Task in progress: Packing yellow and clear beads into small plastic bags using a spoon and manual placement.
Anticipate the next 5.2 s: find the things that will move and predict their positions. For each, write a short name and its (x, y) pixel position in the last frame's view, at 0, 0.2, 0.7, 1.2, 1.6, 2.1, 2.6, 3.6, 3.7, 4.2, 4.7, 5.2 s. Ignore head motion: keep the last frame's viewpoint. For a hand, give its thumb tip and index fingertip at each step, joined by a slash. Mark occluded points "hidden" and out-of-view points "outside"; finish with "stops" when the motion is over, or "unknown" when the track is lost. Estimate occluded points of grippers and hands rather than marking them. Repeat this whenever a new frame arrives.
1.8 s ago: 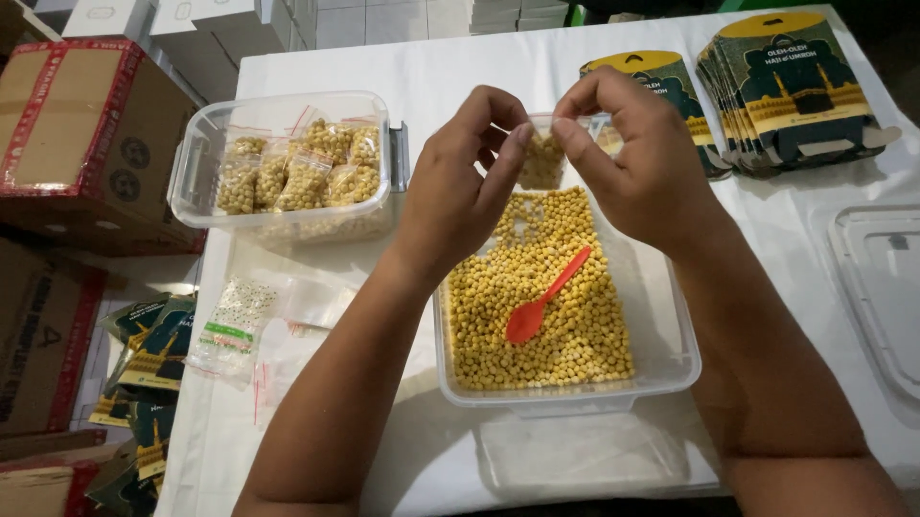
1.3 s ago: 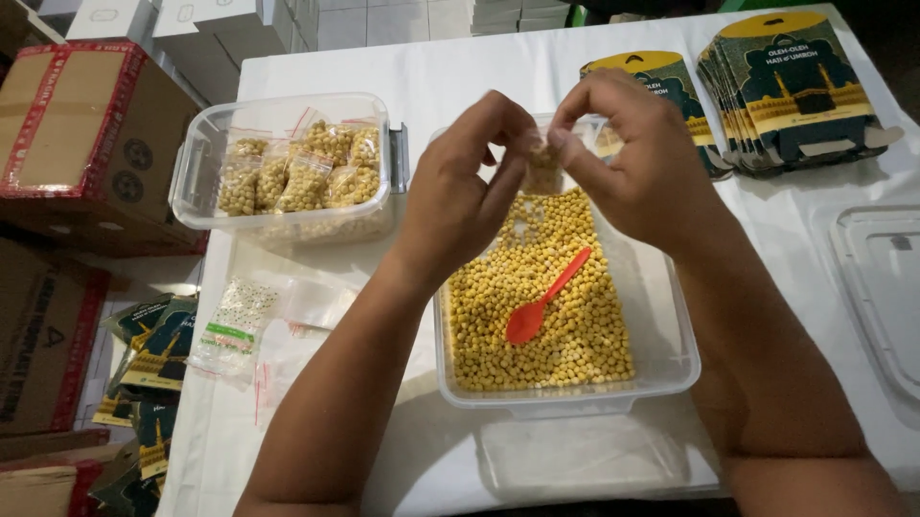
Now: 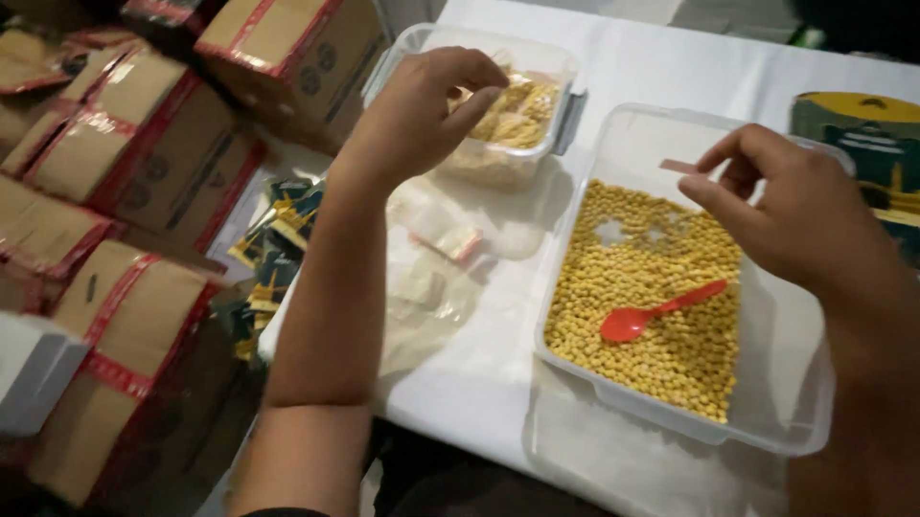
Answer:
small clear zip bag of yellow beads: (496, 101) (478, 108) stops
small clear zip bag: hidden hidden (396, 294) (522, 166) (751, 109) (769, 122) (750, 135) (746, 149) (742, 134) (749, 161) (742, 160) (724, 144)
left hand: (495, 87)/(504, 91) (429, 200)/(445, 196) (385, 316)/(396, 303) (522, 166)/(515, 155) (742, 84)/(724, 79) (774, 147)/(733, 156) (745, 127)/(739, 153) (744, 167)/(722, 164) (731, 174)/(713, 170) (749, 176)/(786, 127) (743, 200)/(786, 127) (732, 181)/(746, 116)
right hand: (687, 184)/(707, 179) (678, 192)/(697, 185) (672, 211)/(686, 199) (682, 227)/(687, 207) (773, 124)/(752, 137) (754, 145)/(753, 160) (747, 151)/(737, 167) (738, 165)/(752, 166) (743, 156)/(750, 172) (744, 148)/(742, 170) (745, 150)/(736, 185) (671, 297)/(660, 294)

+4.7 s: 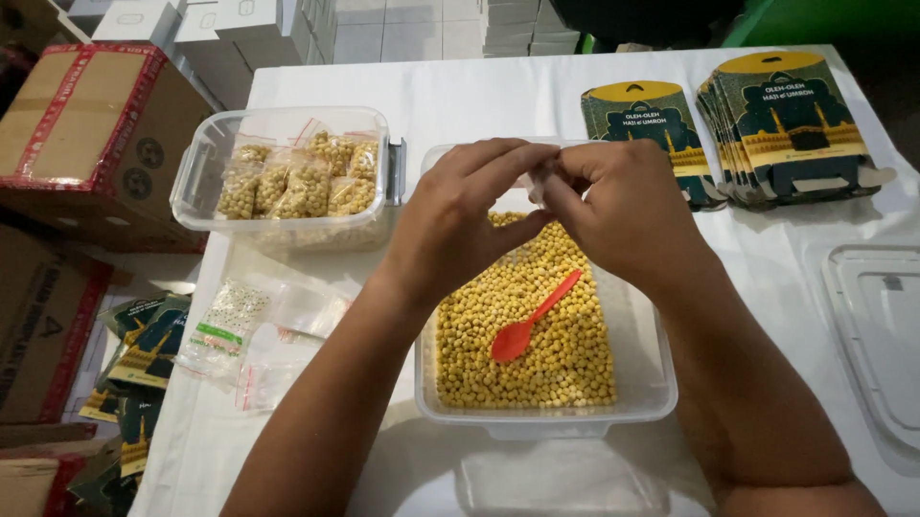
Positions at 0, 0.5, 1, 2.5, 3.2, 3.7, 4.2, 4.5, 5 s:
red plastic spoon: (529, 322) (525, 329) (518, 329) (631, 177) (582, 261) (527, 348) (608, 247) (654, 168) (619, 192)
small clear zip bag: (535, 184) (519, 172) (513, 175) (531, 207) (522, 179) (515, 169) (525, 186) (530, 204) (528, 210)
left hand: (550, 216)/(551, 152) (537, 201)/(526, 145) (529, 203)/(519, 150) (557, 240)/(548, 188) (545, 187)/(525, 161) (538, 186)/(518, 140) (556, 211)/(538, 166) (563, 232)/(543, 181) (568, 244)/(557, 185)
right hand: (534, 175)/(541, 204) (534, 312)/(526, 311) (545, 324)/(540, 319) (658, 172)/(671, 173) (602, 254)/(601, 276) (548, 337)/(559, 355) (628, 248)/(632, 254) (681, 164)/(691, 160) (639, 187)/(654, 191)

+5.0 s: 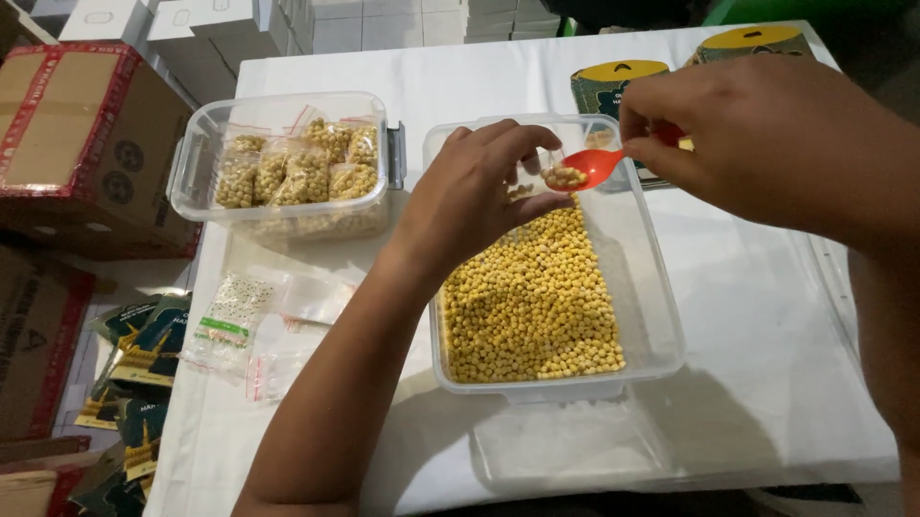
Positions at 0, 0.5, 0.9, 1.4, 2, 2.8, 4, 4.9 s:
red plastic spoon: (615, 157) (620, 160) (659, 109) (507, 308) (567, 260) (647, 132) (556, 273) (636, 138)
small clear zip bag: (529, 177) (534, 182) (525, 148) (513, 125) (523, 131) (536, 171) (518, 125) (529, 171)
left hand: (570, 208)/(556, 149) (574, 214)/(556, 161) (554, 167)/(530, 134) (539, 141)/(512, 111) (551, 157)/(523, 108) (579, 198)/(551, 150) (549, 143)/(515, 111) (573, 196)/(546, 149)
right hand: (638, 145)/(652, 149) (653, 145)/(673, 161) (709, 95)/(739, 127) (563, 294)/(534, 304) (585, 253)/(606, 263) (678, 114)/(690, 114) (573, 264)/(587, 272) (664, 124)/(667, 127)

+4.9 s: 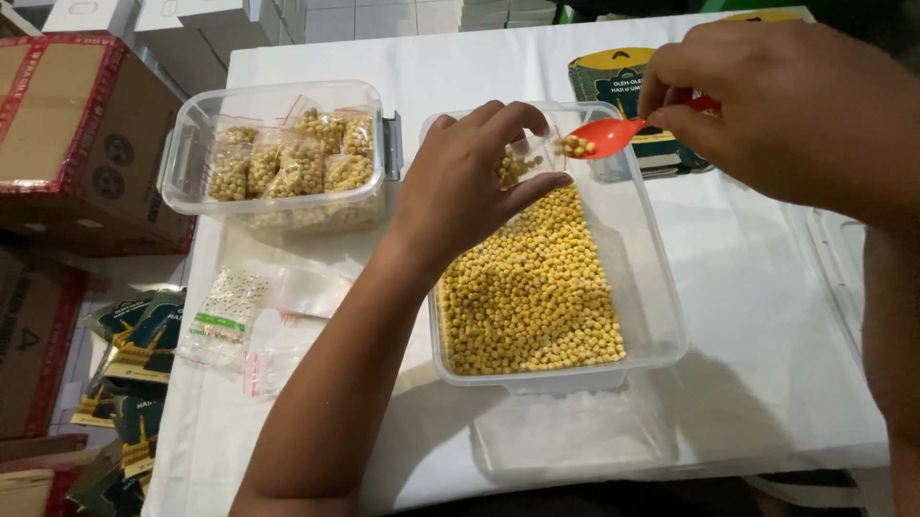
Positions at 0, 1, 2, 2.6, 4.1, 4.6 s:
red plastic spoon: (634, 126) (536, 324) (644, 110) (657, 106) (530, 295) (530, 295)
small clear zip bag: (526, 161) (524, 122) (526, 155) (535, 140) (523, 135) (534, 142)
left hand: (570, 186)/(542, 138) (547, 138)/(518, 109) (568, 176)/(537, 134) (563, 167)/(526, 132) (507, 101)/(501, 110) (528, 120)/(521, 119)
right hand: (662, 112)/(665, 115) (571, 304)/(569, 321) (675, 90)/(676, 90) (684, 69)/(719, 103) (548, 111)/(551, 109) (549, 112)/(553, 121)

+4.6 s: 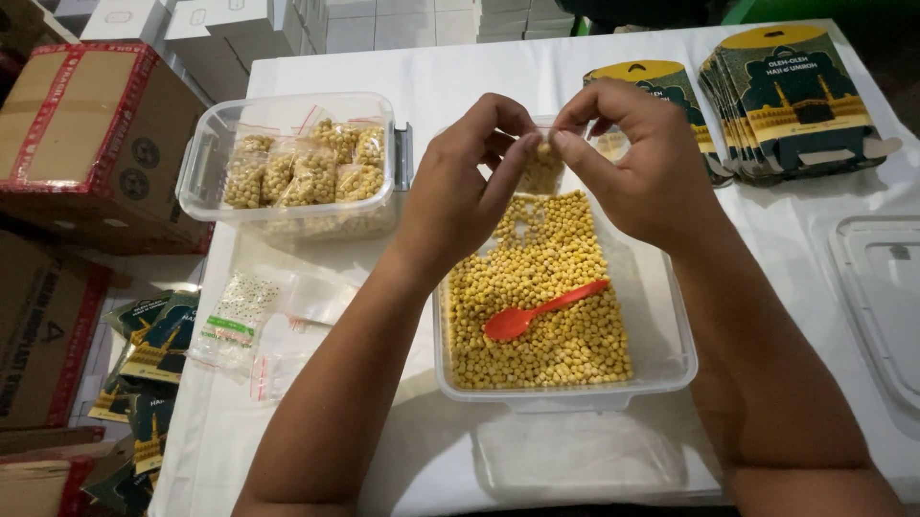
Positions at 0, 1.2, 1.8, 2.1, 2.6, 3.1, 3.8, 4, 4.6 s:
small clear zip bag: (540, 161) (537, 151) (546, 160) (549, 169) (534, 156) (450, 87) (278, 165) stops
left hand: (534, 140)/(528, 138) (517, 122)/(512, 134) (531, 135)/(526, 143) (543, 147)/(534, 149) (525, 132)/(516, 136) (459, 107)/(419, 47) (296, 172)/(280, 158) (293, 300)/(302, 288) (287, 405)/(291, 401)
right hand: (557, 132)/(561, 140) (569, 122)/(571, 125) (561, 132)/(566, 136) (556, 140)/(556, 143) (561, 132)/(564, 139) (557, 127)/(569, 118) (528, 156)/(535, 142) (518, 170)/(526, 151) (517, 190)/(519, 161)

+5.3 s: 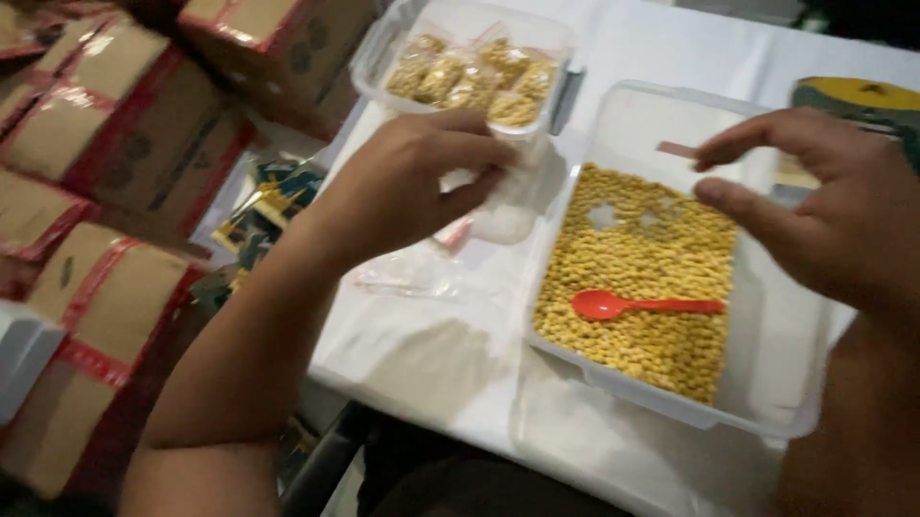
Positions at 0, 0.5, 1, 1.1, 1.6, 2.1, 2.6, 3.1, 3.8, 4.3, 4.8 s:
small clear zip bag: (515, 172) (735, 125) (731, 125) (742, 132) (748, 127) (730, 158) (744, 151) (756, 142) (754, 152) (714, 148) (705, 149)
left hand: (505, 174)/(517, 169) (744, 120)/outside (714, 142)/(803, 10) (719, 126)/(775, 20) (761, 144)/(715, 167) (724, 161)/(703, 168) (745, 174)/(750, 134) (741, 169)/(780, 108) (771, 168)/(782, 126) (756, 176)/(767, 131) (737, 177)/(734, 142)
right hand: (703, 186)/(706, 156) (712, 171)/(742, 114) (737, 153)/(727, 149) (744, 140)/(731, 145) (722, 157)/(739, 171) (734, 162)/(741, 184) (744, 147)/(748, 153) (756, 142)/(765, 152) (748, 144)/(788, 168) (750, 145)/(780, 141) (686, 302)/(694, 303)

